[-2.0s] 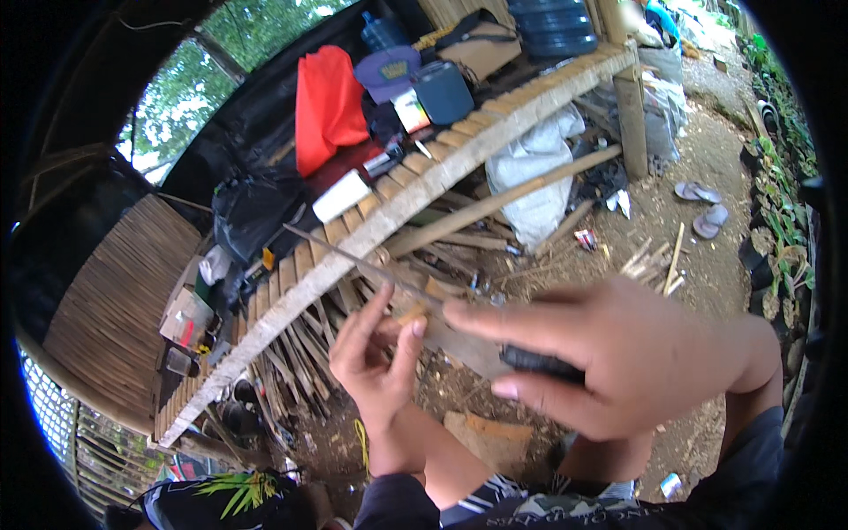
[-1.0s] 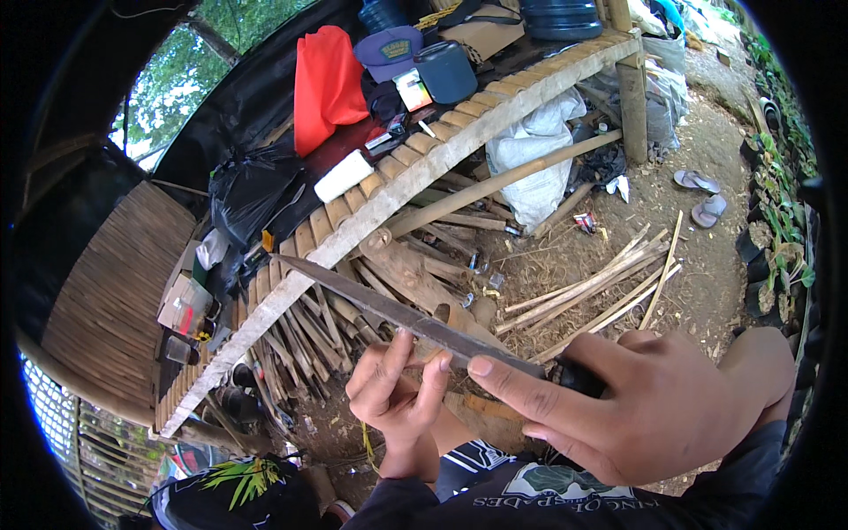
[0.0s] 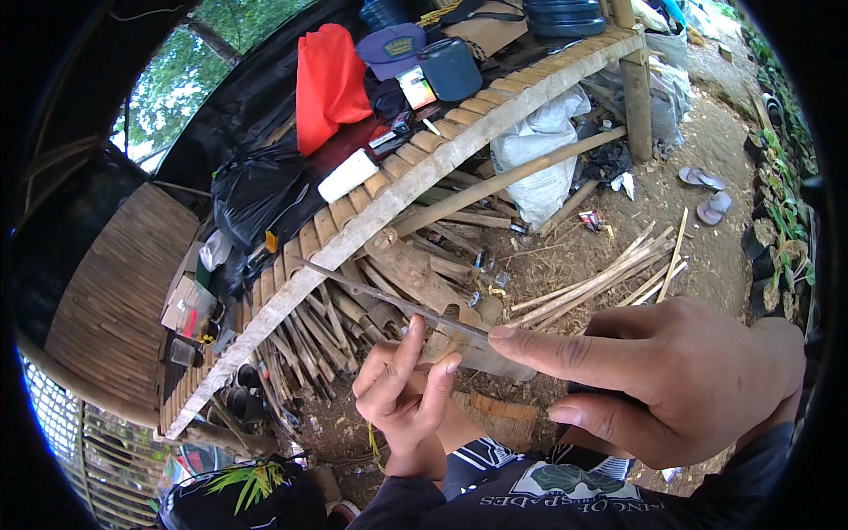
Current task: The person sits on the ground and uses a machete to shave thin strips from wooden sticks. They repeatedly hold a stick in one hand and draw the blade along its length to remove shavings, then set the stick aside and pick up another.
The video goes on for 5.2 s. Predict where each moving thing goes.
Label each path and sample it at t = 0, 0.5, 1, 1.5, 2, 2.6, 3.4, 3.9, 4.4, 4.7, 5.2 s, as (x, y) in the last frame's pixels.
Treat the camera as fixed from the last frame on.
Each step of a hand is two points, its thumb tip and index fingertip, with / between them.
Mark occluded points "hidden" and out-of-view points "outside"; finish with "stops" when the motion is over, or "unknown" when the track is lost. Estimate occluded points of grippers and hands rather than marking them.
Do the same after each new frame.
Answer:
machete with black handle: (466, 329) (455, 317) (453, 301) (450, 290) (447, 278) (447, 267) (446, 271) (464, 282) (463, 293) (481, 320) (455, 301)
wide bamboo slat: (474, 351) (475, 346) (477, 338) (475, 329) (474, 322) (472, 317) (468, 315) (490, 316) (492, 338) (489, 344) (471, 335)
left hand: (459, 356)/(411, 319) (452, 349)/(408, 311) (446, 336)/(405, 299) (407, 327)/(380, 301) (422, 314)/(400, 298) (418, 304)/(407, 304) (414, 302)/(397, 303) (339, 284)/(335, 261) (196, 174)/(259, 62) (346, 202)/(384, 173) (373, 269)/(363, 295)
right hand: (567, 427)/(504, 332) (567, 405)/(504, 323) (561, 368)/(502, 306) (543, 350)/(485, 294) (545, 333)/(486, 283) (539, 332)/(491, 267) (527, 310)/(491, 272) (523, 304)/(491, 277) (543, 328)/(499, 284) (549, 347)/(508, 310) (527, 314)/(556, 298)

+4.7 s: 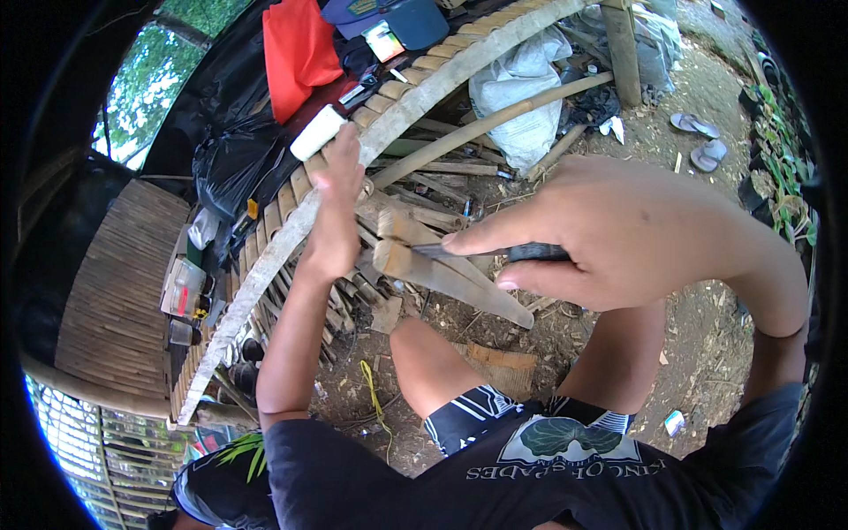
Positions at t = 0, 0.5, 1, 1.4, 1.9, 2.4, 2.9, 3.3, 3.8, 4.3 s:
machete with black handle: (437, 250) (422, 239) (410, 218) (468, 238) (495, 196) (514, 201) (567, 196) (508, 193) (493, 243) (480, 256)
wide bamboo slat: (448, 276) (442, 273) (440, 259) (436, 244) (487, 215) (524, 208) (535, 230) (502, 227) (505, 223) (490, 245)
left hand: (300, 150)/(345, 122) (338, 215)/(334, 244) (326, 205)/(340, 226) (397, 228)/(403, 239) (459, 183)/(440, 212) (475, 192)/(467, 220) (463, 189)/(462, 214) (424, 209)/(426, 220) (457, 239)/(460, 262) (444, 244)/(443, 263)
right hand: (513, 276)/(467, 239) (496, 247)/(529, 230) (469, 218)/(478, 182) (507, 244)/(518, 222) (529, 197)/(554, 174) (566, 188)/(584, 168) (586, 169)/(594, 156) (566, 168)/(568, 151) (538, 228)/(551, 214) (534, 236)/(549, 219)

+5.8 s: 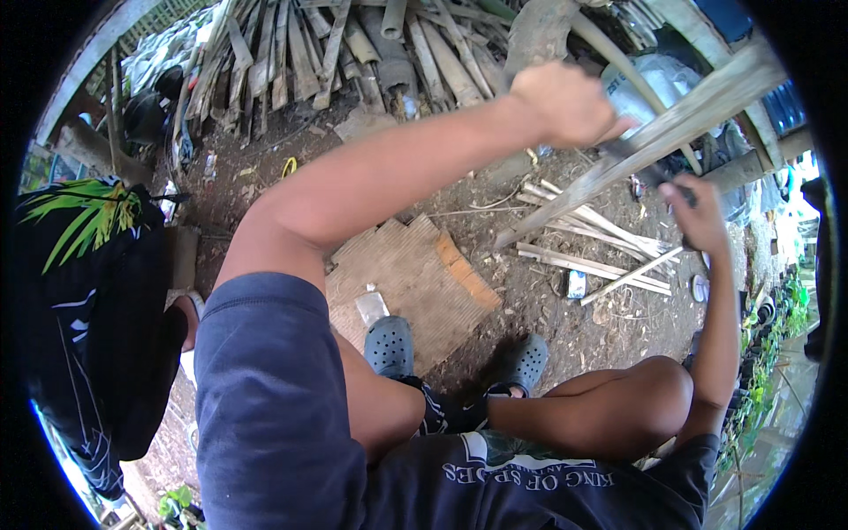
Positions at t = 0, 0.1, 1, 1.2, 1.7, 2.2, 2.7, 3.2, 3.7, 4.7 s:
machete with black handle: (620, 150) (674, 133) (613, 192) (624, 198) (587, 204) (571, 226) (515, 253) (504, 241) (484, 273) (487, 228)
wide bamboo slat: (649, 143) (634, 169) (656, 182) (666, 194) (626, 124) (600, 137) (439, 86) (437, 117) (406, 186) (443, 170)
narrow pale bamboo slat: hidden hidden hidden hidden (638, 162) (626, 131) (601, 160) stops
left hand: (632, 135)/(585, 123) (703, 117)/(663, 101) (613, 148)/(577, 150) (617, 193)/(591, 181) (566, 192)/(565, 178) (611, 145)/(616, 136) (462, 61)/(491, 86) (499, 120)/(506, 145) (484, 211)/(494, 199) (526, 208)/(524, 178)
right hand: (671, 191)/(678, 196) (711, 170)/(715, 170) (647, 221)/(657, 224) (660, 234)/(668, 235) (616, 226)/(629, 228) (591, 248)/(606, 255) (538, 299)/(550, 286) (527, 285)/(536, 289) (507, 297)/(495, 323) (528, 305)/(531, 284)

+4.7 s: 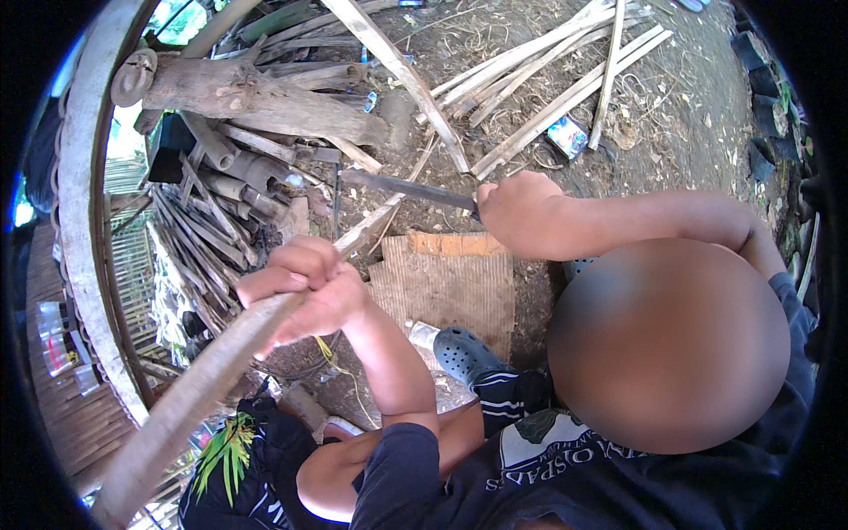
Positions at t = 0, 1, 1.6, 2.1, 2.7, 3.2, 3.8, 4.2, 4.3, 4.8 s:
machete with black handle: (431, 195) (487, 184) (483, 176) (483, 176) (483, 176) (483, 176) (483, 176) (481, 181) (479, 182) (571, 190)
wide bamboo slat: (272, 311) (548, 146) (515, 190) (515, 190) (515, 190) (515, 190) (515, 190) (542, 129) (536, 122) (508, 153)
thin piece of wire: hidden (362, 255) (371, 253) (378, 252) (297, 289) (260, 306) hidden hidden hidden hidden
left hand: (261, 363)/(283, 274) (416, 138)/(419, 137) (445, 202)/(443, 202) (396, 221)/(393, 208) (263, 338)/(264, 341) (260, 301)/(268, 311) (419, 279)/(415, 263) (477, 242)/(460, 224) (467, 238)/(458, 223) (430, 222)/(453, 182)
right hand: (519, 235)/(506, 209) (533, 157)/(520, 160) (575, 125)/(570, 123) (578, 146)/(582, 149) (503, 193)/(515, 194) (535, 192)/(548, 194) (627, 185)/(631, 178) (538, 207)/(539, 177) (541, 212)/(537, 181) (634, 219)/(647, 200)

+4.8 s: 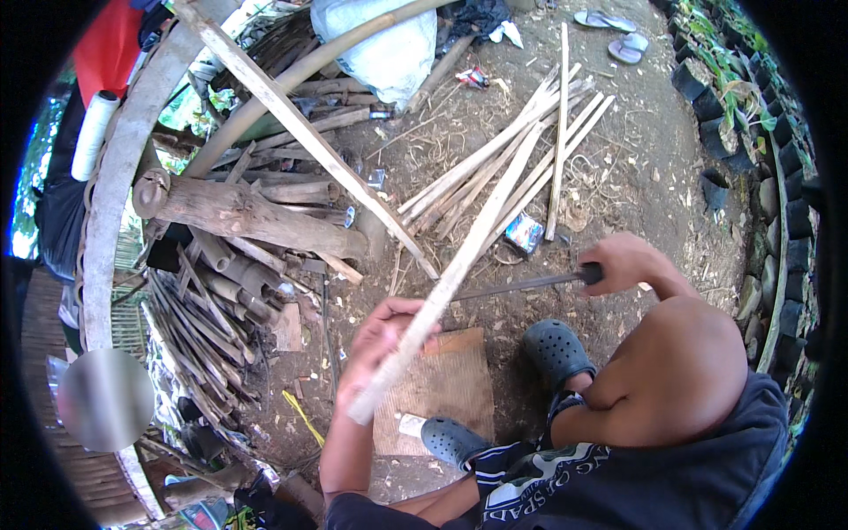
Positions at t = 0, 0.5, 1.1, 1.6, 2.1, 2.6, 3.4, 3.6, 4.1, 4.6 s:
machete with black handle: (523, 285) (627, 190) (516, 145) (501, 140) (535, 206) (605, 89) hidden hidden hidden hidden
wide bamboo slat: (457, 272) (382, 205) (315, 77) (387, 6) (361, 82) (186, 100) (181, 347) (172, 340) (194, 354) (71, 400)
left hand: (400, 332)/(418, 296) (311, 234)/(315, 211) (239, 45)/(240, 40) outside (227, 41)/(204, 47) (138, 95)/(147, 76) (204, 345)/(167, 337) (205, 344)/(166, 335) (216, 334)/(178, 330) (110, 366)/(63, 374)
right hand: (587, 296)/(598, 274) (649, 256)/(654, 256) (548, 198)/(544, 190) (532, 174)/(534, 183) (546, 219)/(552, 219) (625, 159)/(631, 166) unknown

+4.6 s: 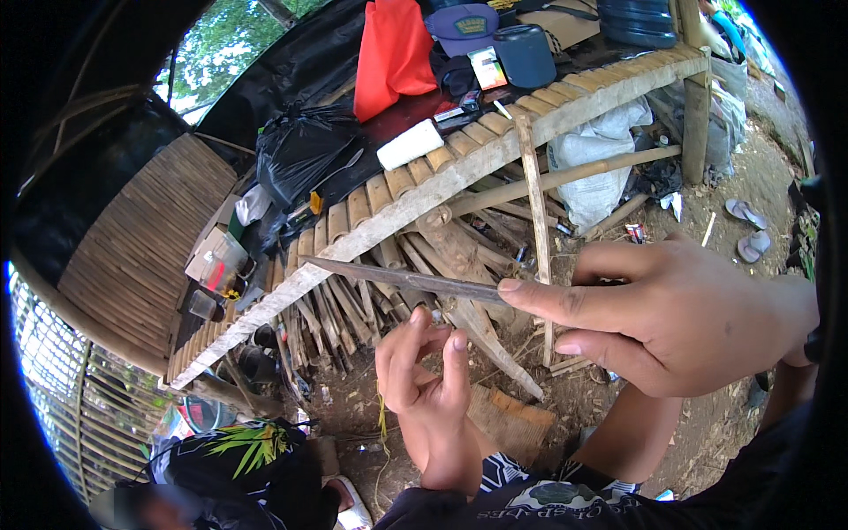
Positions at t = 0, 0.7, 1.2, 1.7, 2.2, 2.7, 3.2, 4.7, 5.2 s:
machete with black handle: (466, 289) (450, 292) (453, 334) (452, 339) (447, 329) (456, 320) (438, 343) (705, 370) (688, 384)
wide bamboo slat: (490, 344) (487, 348) (455, 329) (461, 335) (459, 340) (478, 350) (469, 345) (454, 322) (512, 345)
left hand: (456, 329)/(420, 315) (454, 317)/(435, 315) (440, 335)/(416, 341) (428, 333)/(408, 327) (435, 335)/(415, 331) (423, 326)/(406, 320) (412, 340)/(399, 334) (346, 252)/(368, 237) (325, 291)/(345, 321)
right hand: (579, 355)/(516, 295) (563, 372)/(501, 310) (536, 422)/(486, 366) (536, 423)/(478, 363) (551, 434)/(498, 353) (542, 402)/(496, 319) (536, 433)/(484, 369) (698, 375)/(703, 376) (677, 401)/(676, 408)

